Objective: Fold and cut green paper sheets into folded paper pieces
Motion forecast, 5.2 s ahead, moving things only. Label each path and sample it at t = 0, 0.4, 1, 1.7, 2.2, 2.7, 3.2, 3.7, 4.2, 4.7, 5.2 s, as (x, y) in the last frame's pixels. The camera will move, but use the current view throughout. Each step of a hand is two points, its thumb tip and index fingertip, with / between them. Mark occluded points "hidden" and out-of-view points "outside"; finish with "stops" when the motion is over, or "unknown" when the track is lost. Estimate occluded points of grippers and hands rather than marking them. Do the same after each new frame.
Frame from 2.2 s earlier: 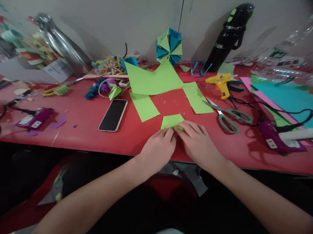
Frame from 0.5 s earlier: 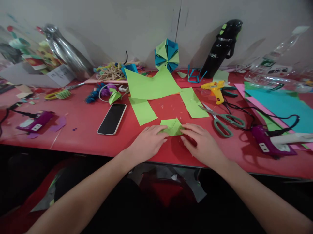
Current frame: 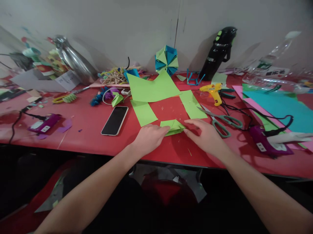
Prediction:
small folded green paper piece: (172, 127) (177, 122) (177, 118) (179, 125) (181, 128) (177, 128) (179, 124) (182, 124) (181, 124) (181, 126) (181, 128)
left hand: (165, 132)/(167, 129) (168, 130)/(172, 126) (170, 130)/(172, 122) (170, 125)/(171, 115) (173, 129)/(177, 119) (168, 126)/(174, 116) (181, 135)/(172, 110) (177, 129)/(174, 122) (177, 127)/(175, 120) (174, 126)/(180, 118) (173, 129)/(182, 122)
right hand: (185, 129)/(184, 124) (176, 128)/(179, 133) (178, 125)/(181, 130) (181, 123)/(189, 130) (181, 123)/(188, 130) (181, 124)/(174, 115) (188, 126)/(175, 116) (185, 123)/(184, 113) (184, 123)/(196, 120) (183, 127)/(179, 124) (181, 121)/(178, 125)

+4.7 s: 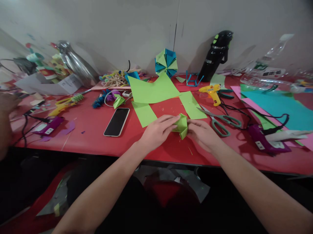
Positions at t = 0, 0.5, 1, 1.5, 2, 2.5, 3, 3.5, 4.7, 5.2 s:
left hand: (175, 126)/(181, 118) (174, 129)/(182, 122) (173, 125)/(176, 123) (174, 125)/(177, 124) (172, 125)/(176, 125) (175, 126)/(176, 125) (171, 124)/(174, 127) (177, 126)/(179, 125) (175, 121)/(179, 122) (174, 119)/(179, 116)
right hand: (184, 126)/(180, 124) (182, 121)/(179, 125) (183, 122)/(185, 123) (178, 122)/(177, 123) (180, 122)/(182, 124) (181, 121)/(181, 123) (180, 123)/(182, 125) (183, 121)/(188, 122) (187, 120)/(182, 121) (185, 122)/(184, 120)

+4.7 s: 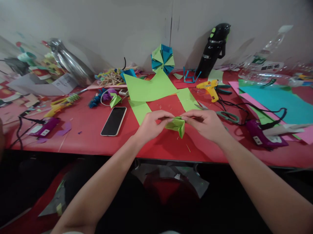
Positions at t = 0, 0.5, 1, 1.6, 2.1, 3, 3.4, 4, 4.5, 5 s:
small folded green paper piece: (177, 125) (177, 122) (179, 126) (180, 126) (180, 126) (181, 126) (179, 131) (174, 114) (177, 112) (176, 115)
left hand: (172, 119)/(176, 119) (170, 117)/(176, 114) (176, 121)/(178, 119) (175, 121)/(178, 118) (175, 123)/(184, 116) (175, 124)/(175, 122) (178, 126)/(175, 125) (165, 114)/(161, 113) (167, 118)/(164, 118) (164, 117)/(164, 117)
right hand: (183, 117)/(178, 118) (182, 120)/(181, 118) (181, 118)/(179, 119) (184, 115)/(181, 117) (183, 116)/(178, 115) (184, 115)/(182, 119) (178, 121)/(177, 123) (183, 118)/(184, 112) (189, 115)/(186, 111) (192, 113)/(187, 110)

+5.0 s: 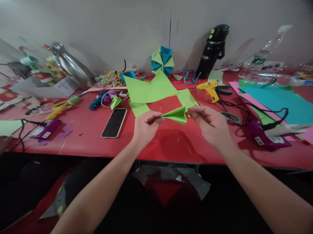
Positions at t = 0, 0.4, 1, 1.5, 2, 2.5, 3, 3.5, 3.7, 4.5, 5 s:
small folded green paper piece: (177, 116) (176, 119) (175, 121) (174, 120) (174, 121) (175, 122) (177, 125) (178, 125) (179, 126) (176, 123) (179, 125)
left hand: (164, 119)/(164, 118) (168, 121)/(162, 122) (169, 122)/(163, 123) (167, 120)/(162, 121) (168, 122)/(161, 122) (169, 124)/(162, 123) (171, 127)/(167, 125) (172, 128)/(167, 126) (172, 128)/(168, 127) (170, 125)/(166, 126) (172, 126)/(167, 128)
right hand: (192, 115)/(188, 111) (187, 123)/(188, 120) (186, 123)/(185, 121) (186, 125)/(182, 118) (184, 120)/(186, 128) (185, 122)/(185, 122) (184, 121)/(187, 122) (185, 120)/(184, 121) (185, 119)/(186, 124) (187, 121)/(184, 118) (187, 118)/(189, 117)

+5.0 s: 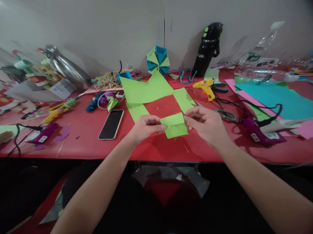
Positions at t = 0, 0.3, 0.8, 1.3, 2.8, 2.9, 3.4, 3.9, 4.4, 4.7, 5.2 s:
small folded green paper piece: (175, 125) (174, 124) (175, 126) (175, 134) (170, 127) (170, 127) (170, 130) (170, 130) (169, 132) stops
left hand: (168, 127)/(163, 128) (168, 127)/(163, 128) (169, 130)/(166, 130) (174, 136)/(167, 138) (163, 127)/(164, 125) (164, 128)/(165, 125) (164, 129)/(169, 126) (166, 127)/(167, 127) (167, 127)/(172, 127) (166, 127)/(171, 129) (168, 127)/(167, 126)
right hand: (182, 118)/(184, 117) (183, 117)/(184, 117) (181, 119)/(183, 118) (178, 128)/(180, 124) (182, 125)/(180, 124) (181, 125)/(179, 125) (179, 127)/(178, 129) (175, 126)/(176, 127) (174, 128)/(174, 129) (172, 129)/(172, 131) (177, 126)/(174, 129)

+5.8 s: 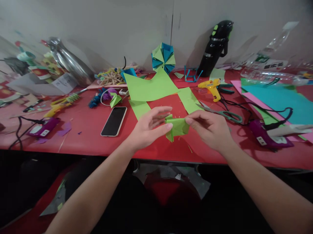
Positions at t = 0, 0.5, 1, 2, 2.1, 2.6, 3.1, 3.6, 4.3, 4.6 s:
small folded green paper piece: (176, 127) (172, 129) (170, 133) (168, 129) (173, 124) (147, 110) (139, 107) (139, 106) (120, 89) (120, 89)
left hand: (173, 126)/(175, 112) (170, 127)/(174, 126) (167, 129)/(171, 133) (171, 134)/(175, 122) (176, 138)/(173, 109) (147, 106)/(140, 110) (149, 111)/(151, 109) (132, 105)/(131, 103) (131, 101)/(129, 103) (135, 97)/(128, 97)
right hand: (187, 120)/(186, 124) (183, 127)/(179, 130) (177, 132)/(174, 134) (180, 130)/(177, 134) (183, 125)/(181, 128) (186, 119)/(182, 119) (181, 127)/(179, 130) (182, 130)/(179, 131) stops

